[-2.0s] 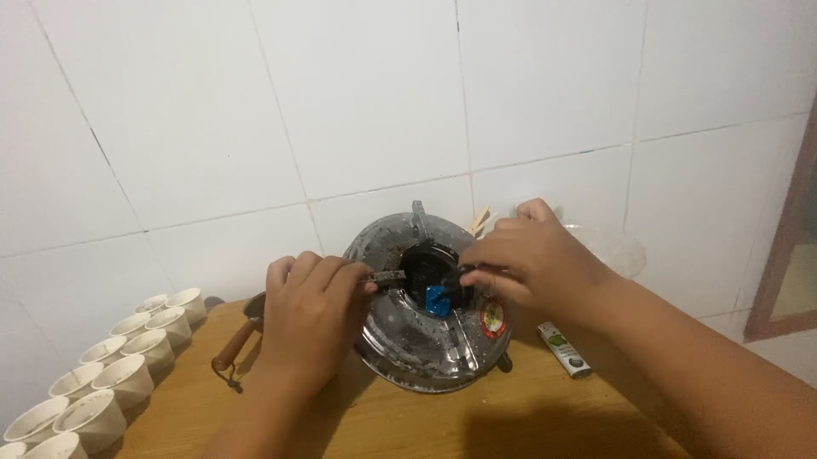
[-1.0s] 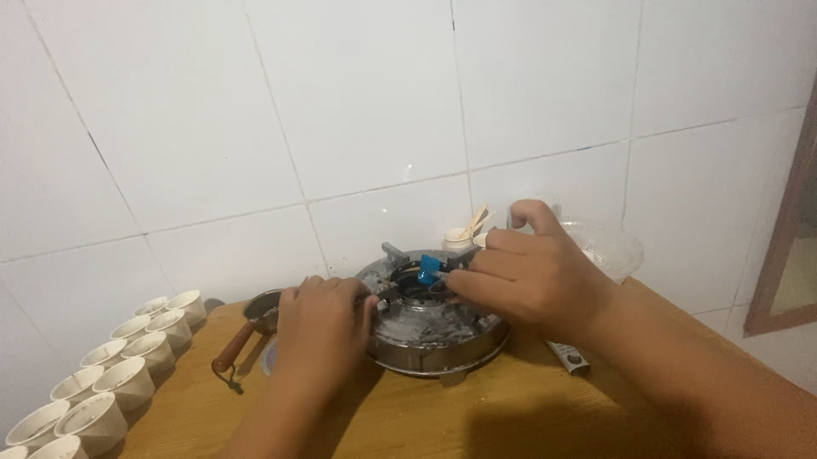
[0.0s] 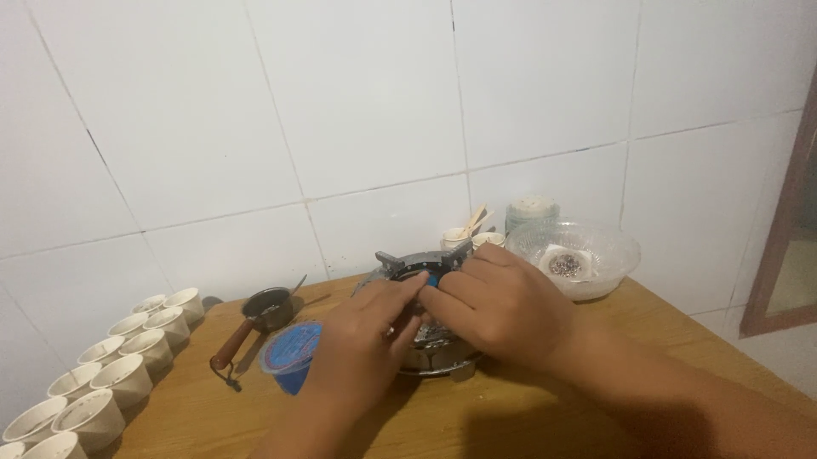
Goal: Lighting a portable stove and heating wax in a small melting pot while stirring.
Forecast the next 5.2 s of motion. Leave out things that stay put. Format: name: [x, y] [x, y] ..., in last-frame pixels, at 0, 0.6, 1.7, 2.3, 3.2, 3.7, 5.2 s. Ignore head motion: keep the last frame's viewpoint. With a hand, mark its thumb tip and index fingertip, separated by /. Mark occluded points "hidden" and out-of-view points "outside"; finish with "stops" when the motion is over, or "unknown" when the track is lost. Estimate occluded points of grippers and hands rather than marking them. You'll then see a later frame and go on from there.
black-handled scissors: hidden [405, 287] [359, 250] [363, 245] [377, 286] [417, 278] [425, 269]
blue chunk of solid fuel: [433, 278] [427, 263] [421, 215] [433, 214] [427, 280] [419, 290] [426, 292]
white lighter with green label: [565, 347] [565, 347] [516, 229] [508, 241] [547, 299] [554, 349] [554, 349]
left hand: [417, 309]/[423, 276] [388, 298]/[401, 281] [358, 268]/[341, 272] [357, 265]/[342, 278] [389, 284]/[384, 281] [403, 294]/[411, 288] [404, 287]/[414, 271]
right hand: [431, 291]/[439, 297] [528, 244]/[563, 258] [517, 194]/[489, 247] [492, 216]/[516, 261] [569, 326]/[586, 330] [441, 298]/[424, 262] [449, 272]/[441, 264]

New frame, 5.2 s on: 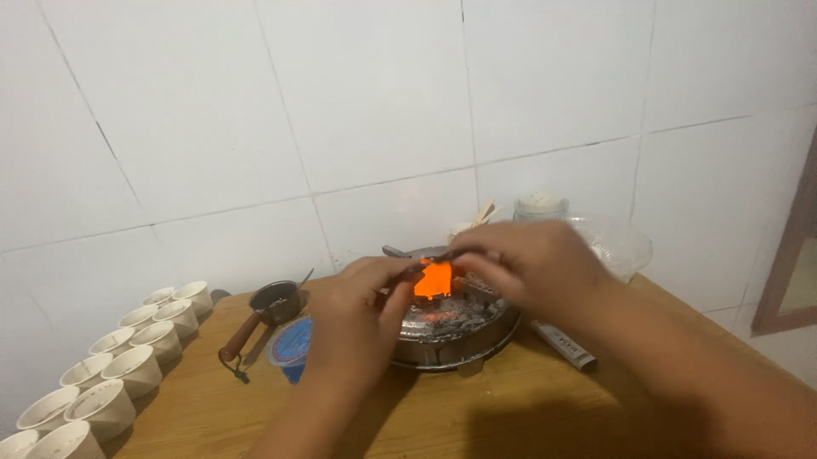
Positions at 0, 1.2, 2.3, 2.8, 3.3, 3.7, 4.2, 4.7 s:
black-handled scissors: [431, 261] [458, 240] [590, 269] [556, 348] stops
left hand: [410, 279]/[420, 263] [440, 313]/[448, 265] [325, 265]/[319, 280] [361, 304]/[358, 315] [361, 308]/[356, 310] [358, 314]/[358, 316] [347, 319]/[349, 320] [344, 316]/[346, 314]
right hand: [456, 264]/[448, 257] [455, 299]/[502, 285] [574, 239]/[630, 279] [606, 327]/[611, 338] [547, 311]/[557, 304] [529, 303]/[547, 319] [539, 308]/[554, 325] [544, 310]/[557, 328]

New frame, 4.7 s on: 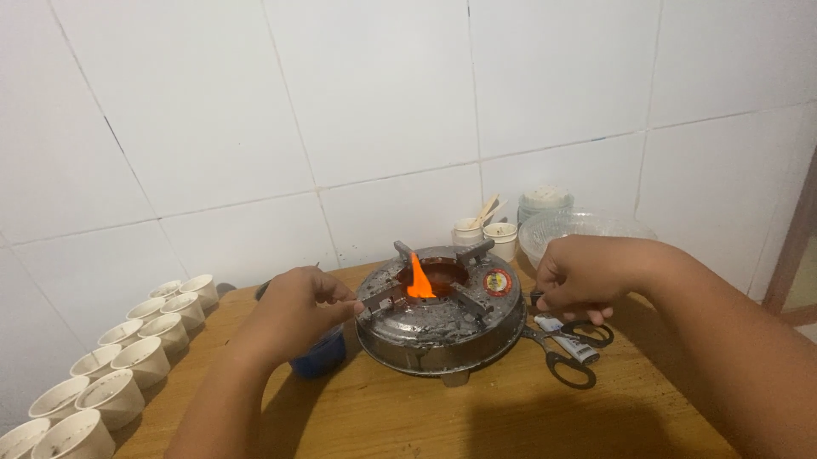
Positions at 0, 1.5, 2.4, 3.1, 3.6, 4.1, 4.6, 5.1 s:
small metal melting pot with wooden handle: [266, 292] [281, 295] [394, 227] [415, 255] [420, 273] [420, 274] [421, 274] [417, 256]
thin metal stirring spoon: [315, 266] [315, 266] [419, 214] [448, 257] [452, 266] [452, 270] [451, 270] [449, 260]
left hand: [353, 310]/[355, 308] [268, 310]/[259, 322] [329, 257]/[331, 270] [354, 267]/[350, 285] [360, 278]/[357, 297] [368, 292]/[360, 291] [367, 302]/[358, 302] [364, 279]/[357, 290]
right hand: [551, 305]/[564, 323] [541, 308]/[554, 306] [542, 304]/[550, 306] [539, 307]/[548, 306] [537, 307]/[544, 303] [536, 311]/[542, 301] [541, 310]/[554, 306] [542, 309]/[556, 309]

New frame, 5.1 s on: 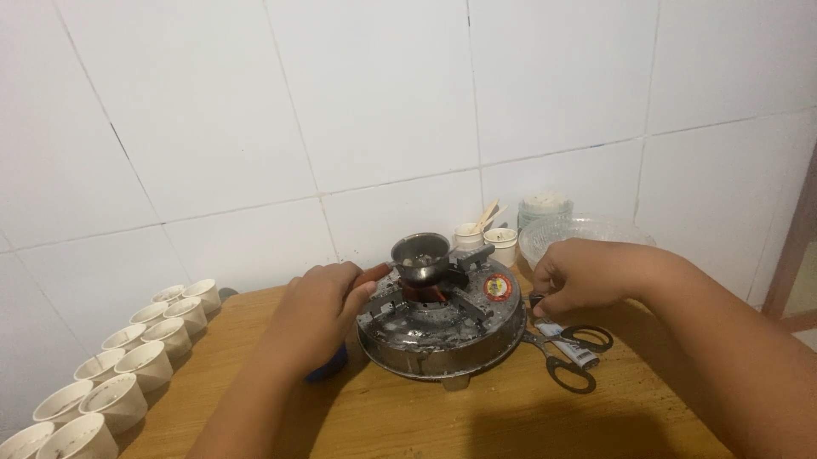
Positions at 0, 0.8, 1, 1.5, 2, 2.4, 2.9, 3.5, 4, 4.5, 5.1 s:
left hand: [368, 280]/[361, 291] [375, 294]/[366, 299] [373, 304]/[360, 305] [374, 311]/[371, 277] [376, 311]/[372, 285] [391, 285]/[352, 227] [382, 296]/[377, 270] [377, 301]/[375, 280] [375, 303]/[372, 287] [374, 302]/[373, 287] [380, 303]/[379, 287]
right hand: [544, 311]/[558, 311] [544, 313]/[553, 313] [539, 305]/[549, 302] [513, 260]/[493, 240] [443, 245]/[438, 245] [446, 281]/[441, 258] [451, 262]/[446, 251] [450, 256]/[450, 251] [452, 248]/[458, 254] [458, 244]/[469, 248] [459, 247]/[467, 252]

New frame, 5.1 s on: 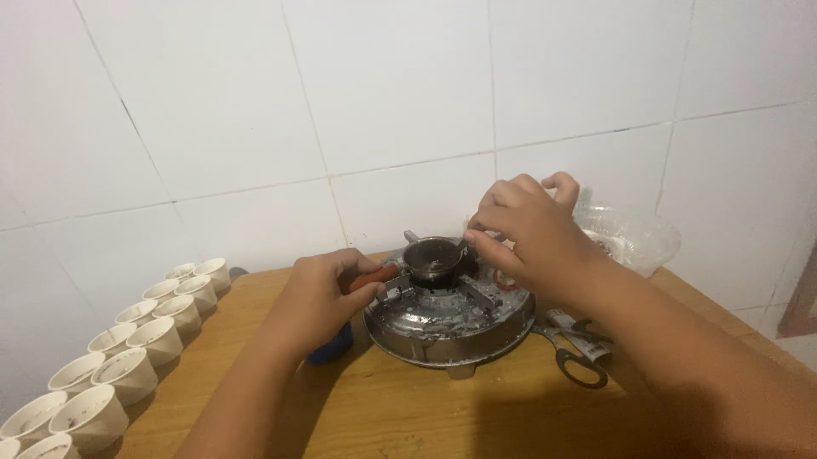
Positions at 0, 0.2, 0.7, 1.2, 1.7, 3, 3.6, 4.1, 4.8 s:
left hand: [385, 290]/[384, 274] [382, 288]/[383, 275] [382, 289]/[380, 274] [381, 288]/[379, 275] [385, 289]/[382, 274] [383, 288]/[381, 274] [384, 290]/[382, 276] [381, 290]/[376, 274] [378, 272]/[366, 278]

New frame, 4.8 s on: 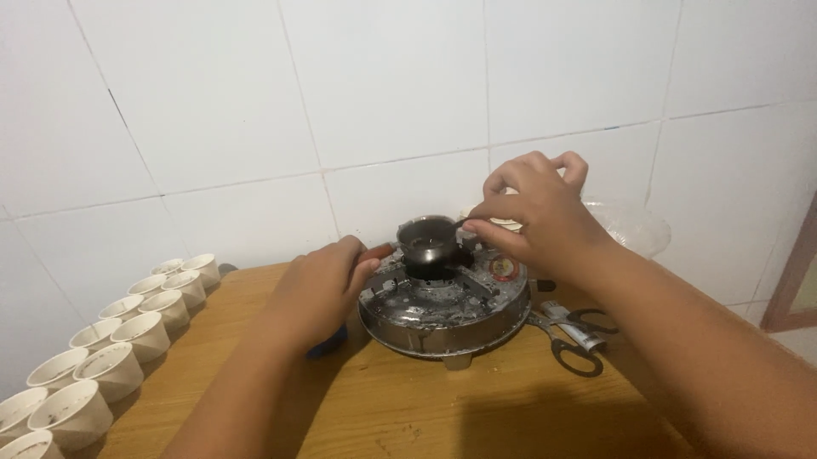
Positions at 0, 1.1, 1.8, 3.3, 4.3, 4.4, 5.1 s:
left hand: [374, 261]/[362, 268] [372, 267]/[358, 274] [372, 274]/[362, 277] [374, 277]/[363, 280] stops

